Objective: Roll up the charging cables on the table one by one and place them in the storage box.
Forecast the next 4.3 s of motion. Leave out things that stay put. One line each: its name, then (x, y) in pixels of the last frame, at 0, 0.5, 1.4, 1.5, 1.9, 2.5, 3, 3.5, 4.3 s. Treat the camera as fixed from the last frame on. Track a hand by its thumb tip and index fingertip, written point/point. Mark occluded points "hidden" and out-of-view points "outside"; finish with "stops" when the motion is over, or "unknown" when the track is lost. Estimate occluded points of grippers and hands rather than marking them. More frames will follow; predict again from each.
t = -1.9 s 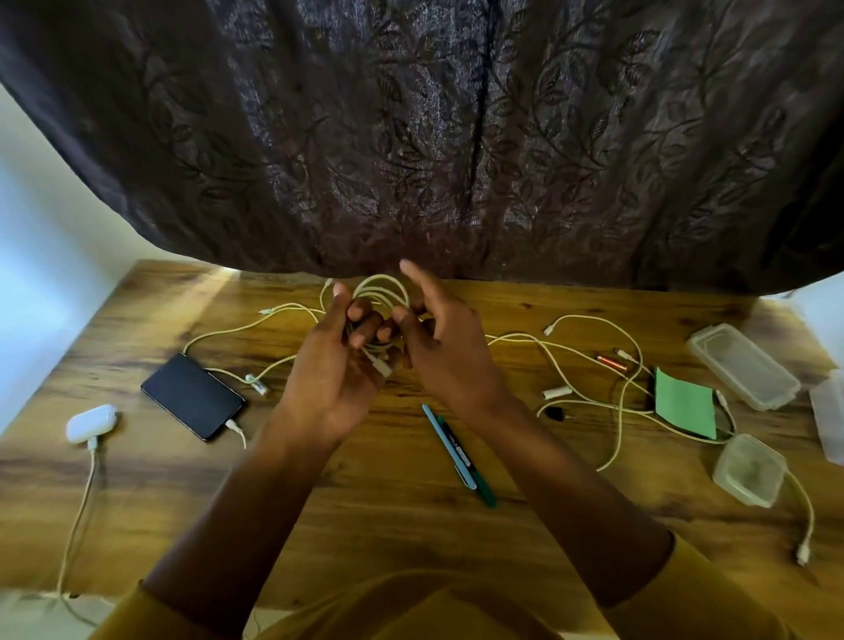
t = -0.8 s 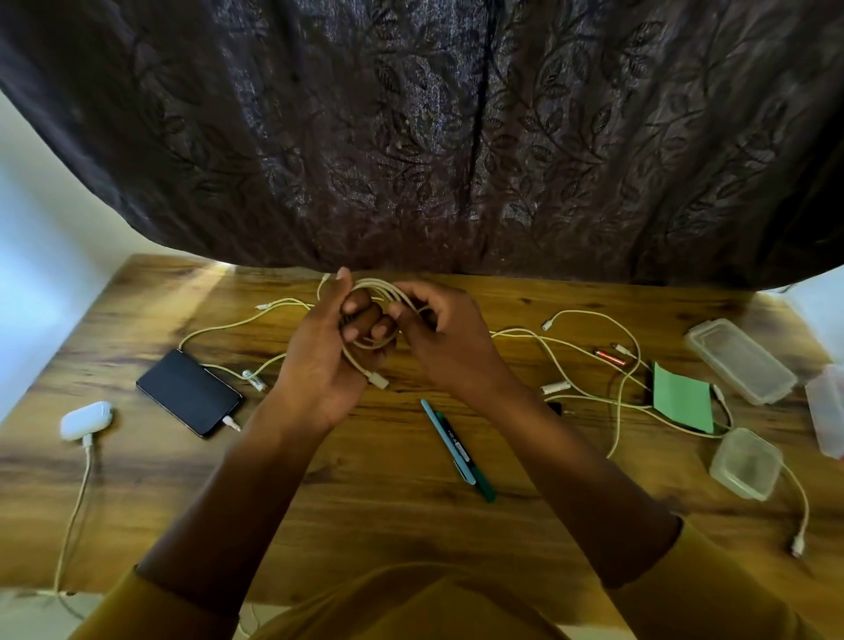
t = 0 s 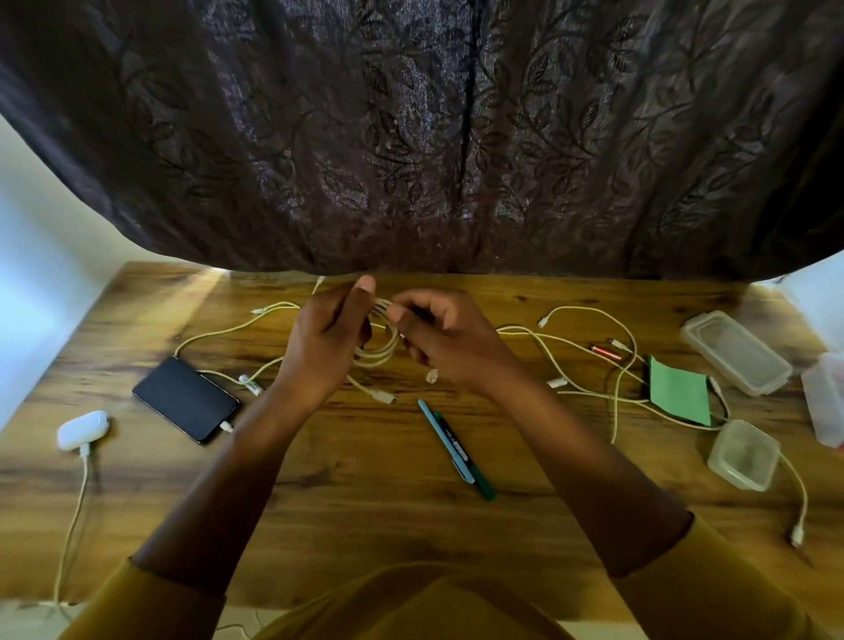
white charging cable: (374, 331) (378, 324) (361, 324) (363, 326) (328, 309) (342, 317) (366, 319) (384, 324) (376, 330)
left hand: (366, 279)/(372, 330) (356, 272)/(366, 328) (324, 277)/(348, 322) (324, 281)/(350, 328) (278, 280)/(325, 312) (294, 292)/(341, 326) (319, 302)/(363, 326) (344, 316)/(373, 322) (348, 283)/(362, 329)
right hand: (394, 311)/(381, 309) (409, 318)/(391, 319) (396, 333)/(374, 339) (398, 340)/(374, 339) (370, 367)/(385, 350) (378, 325)/(376, 313) (376, 321)/(392, 308) (391, 323)/(408, 309) (402, 309)/(390, 289)

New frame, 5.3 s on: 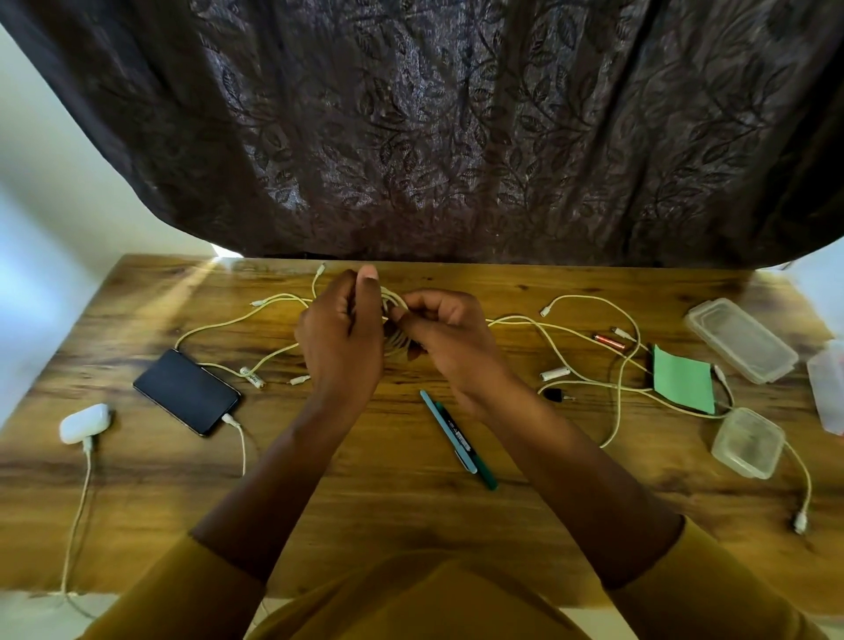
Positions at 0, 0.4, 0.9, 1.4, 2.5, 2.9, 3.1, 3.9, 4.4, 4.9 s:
white charging cable: (392, 321) (391, 327) (395, 332) (398, 321) (398, 326) (403, 335) (407, 338) (418, 337) (423, 336) (425, 344)
left hand: (363, 267)/(366, 317) (368, 268)/(365, 320) (384, 271)/(391, 299) (362, 277)/(382, 319) (368, 287)/(379, 323) (402, 300)/(400, 318) (401, 309)/(405, 322) (406, 329)/(403, 351) (412, 318)/(415, 338) (421, 323)/(422, 334)
right hand: (397, 309)/(382, 316) (398, 321)/(390, 321) (408, 309)/(382, 324) (393, 309)/(397, 295) (415, 294)/(401, 318) (416, 294)/(401, 291) (413, 296)/(399, 292) (419, 301)/(415, 320) (431, 303)/(419, 314) (432, 303)/(425, 320)

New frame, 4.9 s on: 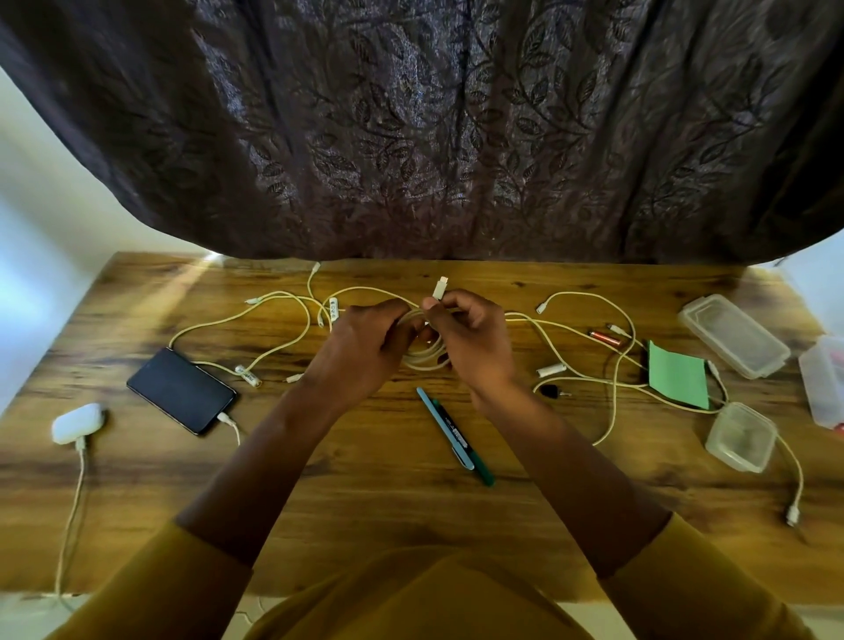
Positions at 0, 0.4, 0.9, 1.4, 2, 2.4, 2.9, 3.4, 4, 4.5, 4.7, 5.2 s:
white charging cable: (422, 340) (419, 340) (417, 321) (420, 318) (416, 322) (417, 318) (411, 320) (417, 322) (414, 320) (421, 335) (420, 335) (433, 335)
left hand: (418, 320)/(419, 331) (420, 315)/(420, 328) (405, 292)/(414, 308) (408, 283)/(422, 296) (402, 282)/(421, 300) (406, 287)/(409, 309) (397, 288)/(396, 300) (400, 290)/(404, 311) (396, 290)/(409, 306) (408, 302)/(410, 311) (406, 301)/(411, 304) (418, 311)/(425, 322)
right hand: (429, 300)/(422, 316) (448, 303)/(421, 302) (447, 315)/(426, 294) (445, 317)/(427, 283) (420, 339)/(405, 310) (446, 320)/(438, 302) (444, 317)/(428, 308) (440, 320)/(412, 309) (438, 336)/(429, 306) (435, 339)/(429, 312) (441, 328)/(435, 309) (438, 329)/(436, 316)

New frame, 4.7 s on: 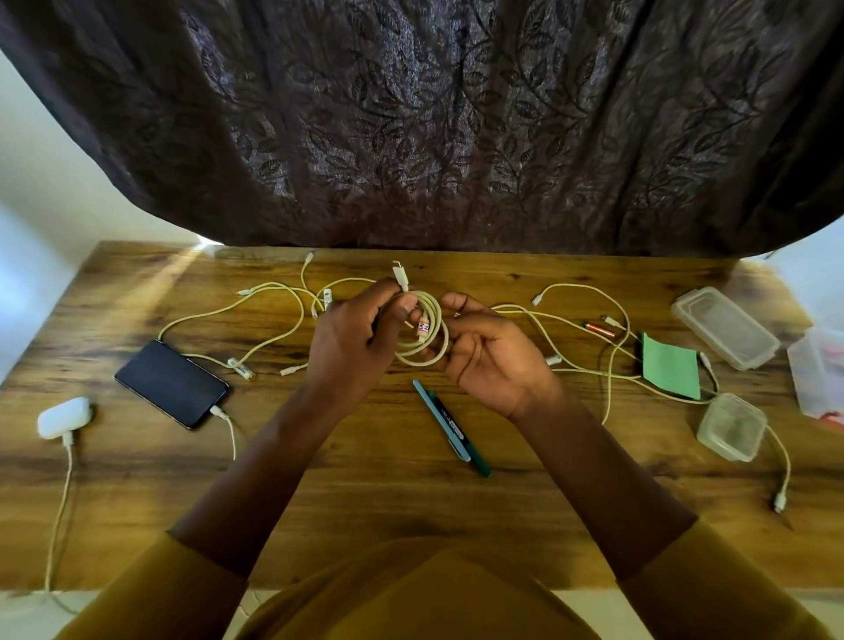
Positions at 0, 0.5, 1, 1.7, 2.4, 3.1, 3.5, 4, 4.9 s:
white charging cable: (418, 327) (431, 327) (461, 341) (616, 356) (714, 338) outside outside (825, 353) (810, 356)
left hand: (405, 293)/(409, 296) (416, 303)/(423, 314) (440, 320)/(450, 323) (598, 343)/(599, 334) (705, 328)/(722, 323) (809, 345)/(810, 325) outside outside/(834, 364) (716, 372)/(724, 345)
right hand: (440, 320)/(433, 301) (437, 321)/(434, 308) (484, 335)/(473, 322) (643, 357)/(642, 347) (737, 339)/(733, 335) outside outside (830, 359)/(825, 364) (773, 337)/(766, 328)

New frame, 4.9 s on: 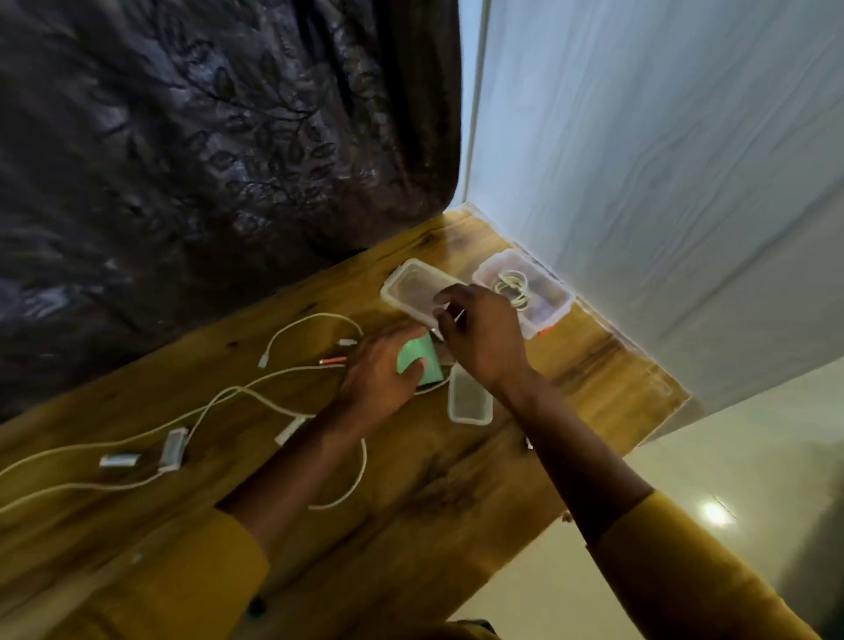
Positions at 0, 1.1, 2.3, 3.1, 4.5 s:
left hand: (423, 361)/(421, 330) outside/(2, 611) outside (9, 586)/outside (36, 583)/(22, 553)
right hand: (440, 311)/(435, 303) (65, 622)/(70, 602) outside outside (72, 548)/(11, 548)

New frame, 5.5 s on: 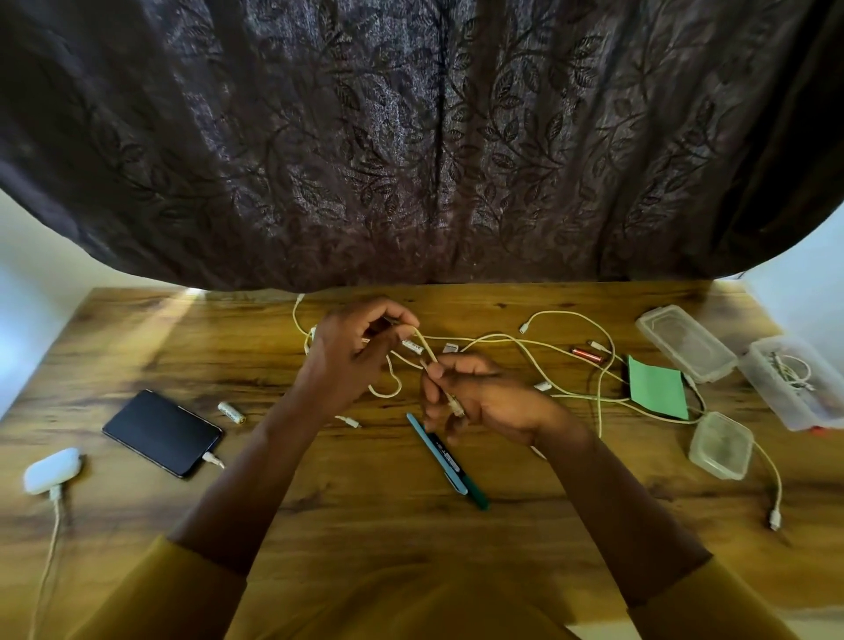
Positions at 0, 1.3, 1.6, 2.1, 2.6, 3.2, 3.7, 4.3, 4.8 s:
white charging cable: (396, 376) (427, 410) (412, 392) (424, 340) (437, 311) (446, 325) (410, 328) (471, 293) (421, 336)
left hand: (406, 327)/(416, 322) (426, 366)/(422, 362) (408, 349)/(409, 346) (379, 298)/(395, 300) (418, 353)/(431, 337) (425, 352)/(435, 338) (405, 295)/(417, 289) (438, 358)/(447, 354) (404, 314)/(418, 307)
right hand: (427, 369)/(428, 396) (428, 362)/(419, 364) (413, 363)/(394, 405) (435, 311)/(422, 328) (446, 283)/(417, 268) (448, 307)/(435, 316) (409, 319)/(407, 353) (463, 271)/(442, 259) (418, 324)/(392, 343)

